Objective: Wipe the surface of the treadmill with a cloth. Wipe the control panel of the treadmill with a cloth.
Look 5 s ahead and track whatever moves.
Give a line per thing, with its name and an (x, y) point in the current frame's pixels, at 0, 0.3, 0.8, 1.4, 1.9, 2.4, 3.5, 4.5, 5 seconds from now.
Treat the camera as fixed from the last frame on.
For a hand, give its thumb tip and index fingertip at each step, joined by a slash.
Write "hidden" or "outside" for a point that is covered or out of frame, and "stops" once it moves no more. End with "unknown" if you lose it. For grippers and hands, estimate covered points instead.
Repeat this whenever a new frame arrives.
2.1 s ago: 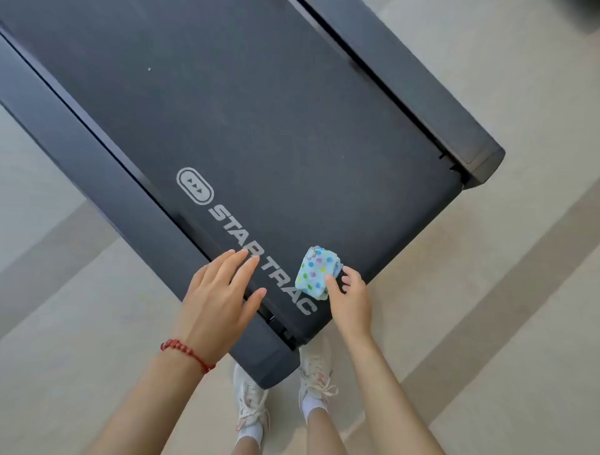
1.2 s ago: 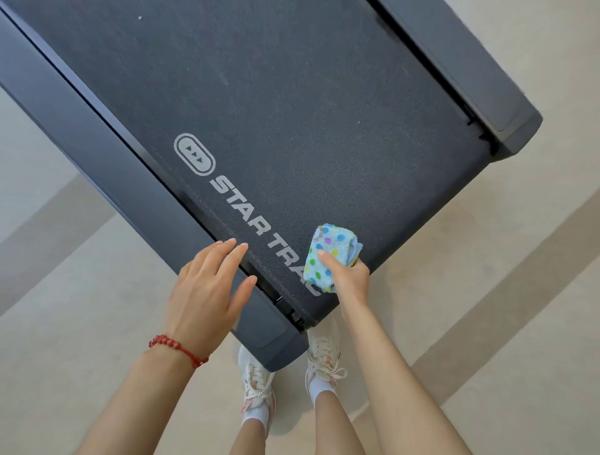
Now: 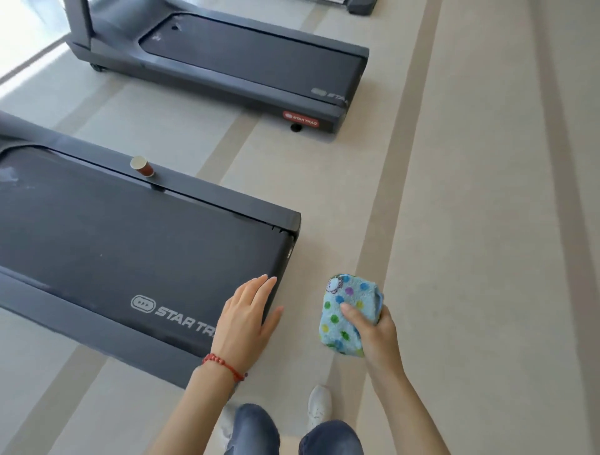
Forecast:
light blue polka-dot cloth: (351, 313) (399, 282) (340, 184) (264, 128) (199, 117) (62, 74) outside outside outside
left hand: (283, 299)/(273, 287) (324, 274)/(307, 266) (279, 184)/(264, 179) (205, 156)/(186, 165) (139, 150)/(120, 166) outside outside outside outside
right hand: (334, 306)/(348, 296) (389, 276)/(388, 263) (327, 175)/(346, 161) (255, 119)/(257, 91) (189, 115)/(177, 96) (50, 74)/(35, 52) outside outside outside

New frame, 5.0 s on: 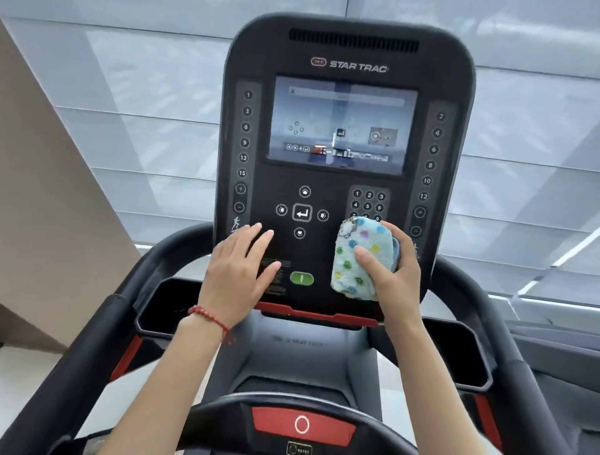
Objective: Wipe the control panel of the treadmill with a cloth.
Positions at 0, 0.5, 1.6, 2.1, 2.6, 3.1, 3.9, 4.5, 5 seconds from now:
light blue polka-dot cloth: (364, 258) (378, 131) (300, 97) (374, 110) (293, 124) (413, 137) (314, 123) (264, 62) (239, 116)
left hand: (275, 258)/(264, 232) (265, 192)/(260, 167) (267, 197)/(263, 167) (266, 197)/(263, 168) (267, 196)/(263, 167) (267, 196)/(263, 167) (265, 195)/(262, 167) (244, 209)/(242, 181) (239, 230)/(236, 203)
right hand: (356, 248)/(378, 224) (367, 126)/(394, 102) (284, 84)/(315, 74) (359, 94)/(392, 94) (279, 112)/(307, 100) (402, 125)/(437, 121) (297, 114)/(325, 106) (248, 48)/(274, 31) (222, 106)/(246, 94)

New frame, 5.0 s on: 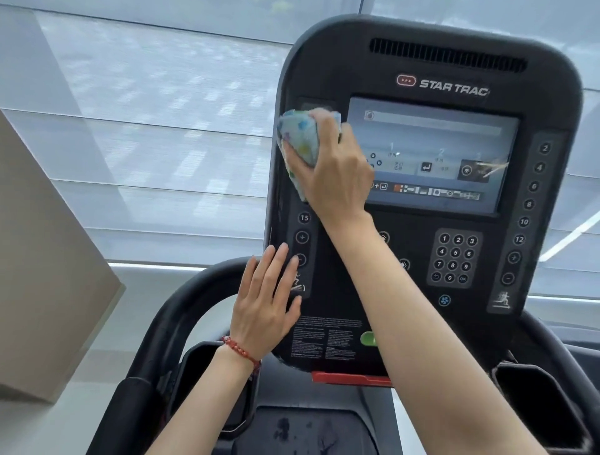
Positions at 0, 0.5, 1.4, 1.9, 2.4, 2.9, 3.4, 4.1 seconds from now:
light blue polka-dot cloth: (305, 146) (323, 226) (337, 262) (426, 285) (336, 300) (471, 319) (419, 283) (442, 240)
left hand: (296, 283)/(292, 251) (298, 286)/(293, 252) (297, 286)/(293, 253) (293, 291)/(291, 257) (300, 294)/(294, 263) (353, 300)/(353, 267) (353, 298)/(352, 265) (361, 296)/(355, 264)
right hand: (286, 136)/(314, 118) (305, 223)/(335, 206) (324, 255)/(352, 245) (416, 269)/(446, 269) (323, 295)/(351, 282) (466, 305)/(490, 299) (410, 272)/(433, 265) (435, 227)/(461, 217)

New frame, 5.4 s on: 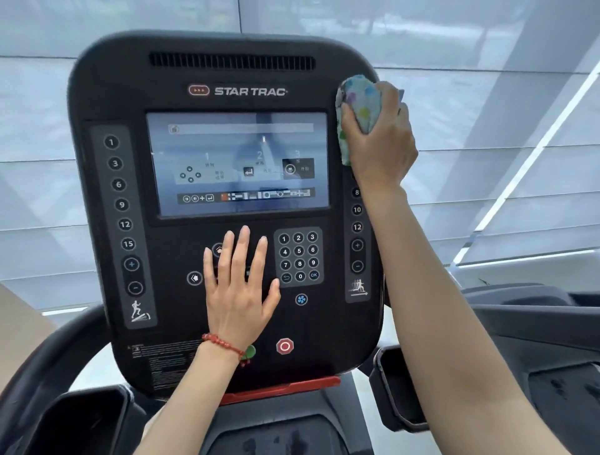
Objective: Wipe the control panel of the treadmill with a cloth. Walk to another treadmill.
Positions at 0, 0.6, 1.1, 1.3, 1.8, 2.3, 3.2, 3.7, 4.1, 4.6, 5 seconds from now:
light blue polka-dot cloth: (363, 113) (358, 135) (314, 94) (247, 89) (115, 92) (174, 168) outside hidden hidden hidden hidden
left hand: (273, 269)/(258, 234) (272, 271)/(258, 235) (208, 271)/(193, 239) (181, 271)/(164, 239) (178, 275)/(162, 239) (175, 288)/(166, 250) outside outside unknown
right hand: (347, 101)/(376, 88) (340, 122)/(368, 113) (298, 79)/(330, 70) (225, 76)/(260, 67) (89, 91)/(124, 62) (148, 148)/(183, 135) outside unknown

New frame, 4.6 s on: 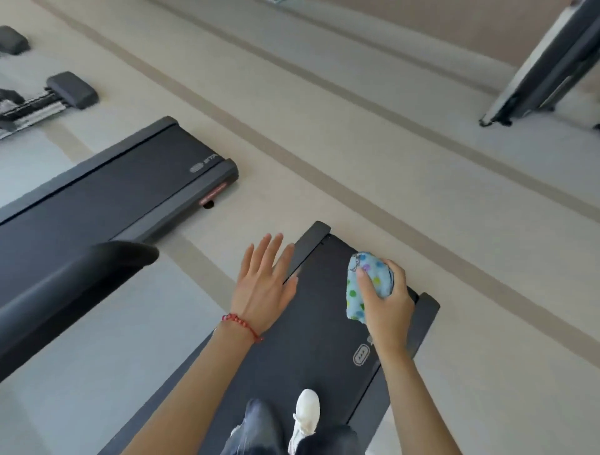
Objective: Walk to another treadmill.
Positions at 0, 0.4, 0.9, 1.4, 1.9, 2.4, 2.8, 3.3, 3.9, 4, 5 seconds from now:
light blue polka-dot cloth: (367, 284) (432, 252) (457, 172) (511, 116) (516, 97) (475, 85) (458, 58) (405, 38) (331, 19) (323, 16) outside
left hand: (294, 272)/(288, 246) (368, 222)/(365, 202) (403, 150)/(404, 137) (459, 103)/(456, 92) (472, 84)/(470, 76) (444, 81)/(440, 75) (429, 61)/(422, 58) (386, 44)/(375, 45) (313, 32)/(304, 31) (305, 29)/(296, 28) (236, 8)/(226, 11)
right hand: (360, 268)/(375, 260) (429, 237)/(443, 235) (457, 162)/(470, 161) (510, 106)/(521, 106) (515, 89)/(524, 88) (475, 78)/(481, 77) (456, 52)/(461, 51) (401, 33)/(403, 31) (326, 17)/(327, 13) (318, 13)/(319, 10) outside

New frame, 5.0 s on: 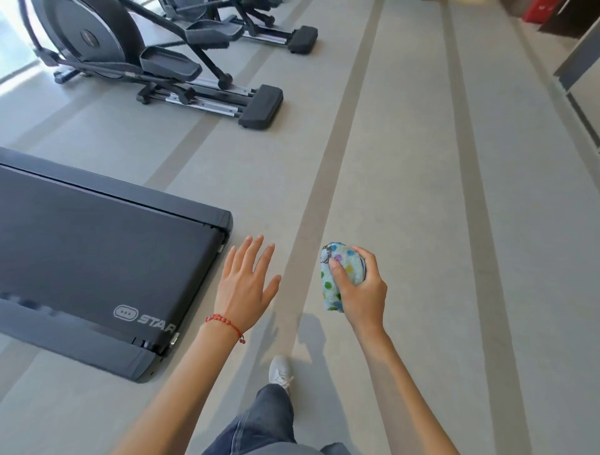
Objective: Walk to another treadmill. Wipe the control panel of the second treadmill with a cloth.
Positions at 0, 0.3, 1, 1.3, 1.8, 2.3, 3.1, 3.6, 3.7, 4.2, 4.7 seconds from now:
light blue polka-dot cloth: (341, 273) (300, 204) (177, 159) (120, 150) (37, 121) outside outside outside outside outside outside
left hand: (278, 273)/(267, 250) (249, 213)/(235, 202) (146, 194)/(121, 193) (84, 187)/(59, 187) outside outside outside outside outside outside outside
right hand: (333, 257)/(348, 250) (290, 192)/(302, 184) (162, 157)/(163, 146) (104, 148)/(105, 136) (19, 120)/(20, 107) outside outside outside outside outside outside

